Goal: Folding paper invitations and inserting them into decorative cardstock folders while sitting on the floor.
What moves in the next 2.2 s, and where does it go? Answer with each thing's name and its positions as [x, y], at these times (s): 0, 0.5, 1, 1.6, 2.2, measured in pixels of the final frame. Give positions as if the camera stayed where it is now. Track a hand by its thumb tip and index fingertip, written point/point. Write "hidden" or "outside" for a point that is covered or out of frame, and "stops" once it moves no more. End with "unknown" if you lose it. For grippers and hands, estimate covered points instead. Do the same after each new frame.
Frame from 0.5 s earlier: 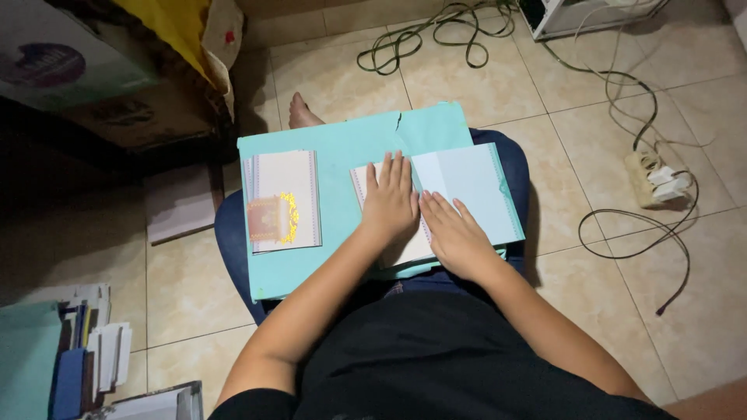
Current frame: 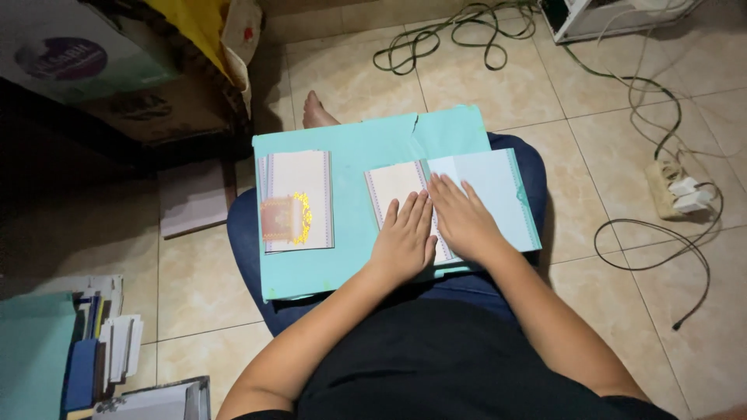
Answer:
folded cream invitation card with patterned border: [406, 212] [410, 211] [400, 214] [328, 175] [300, 191]
left hand: [435, 237]/[428, 201] [436, 240]/[440, 205] [441, 275]/[436, 247] [321, 237]/[309, 189] [276, 215]/[251, 199]
right hand: [442, 213]/[429, 184] [446, 205]/[436, 175] [451, 192]/[438, 176] [445, 196]/[440, 179] [446, 196]/[442, 178]

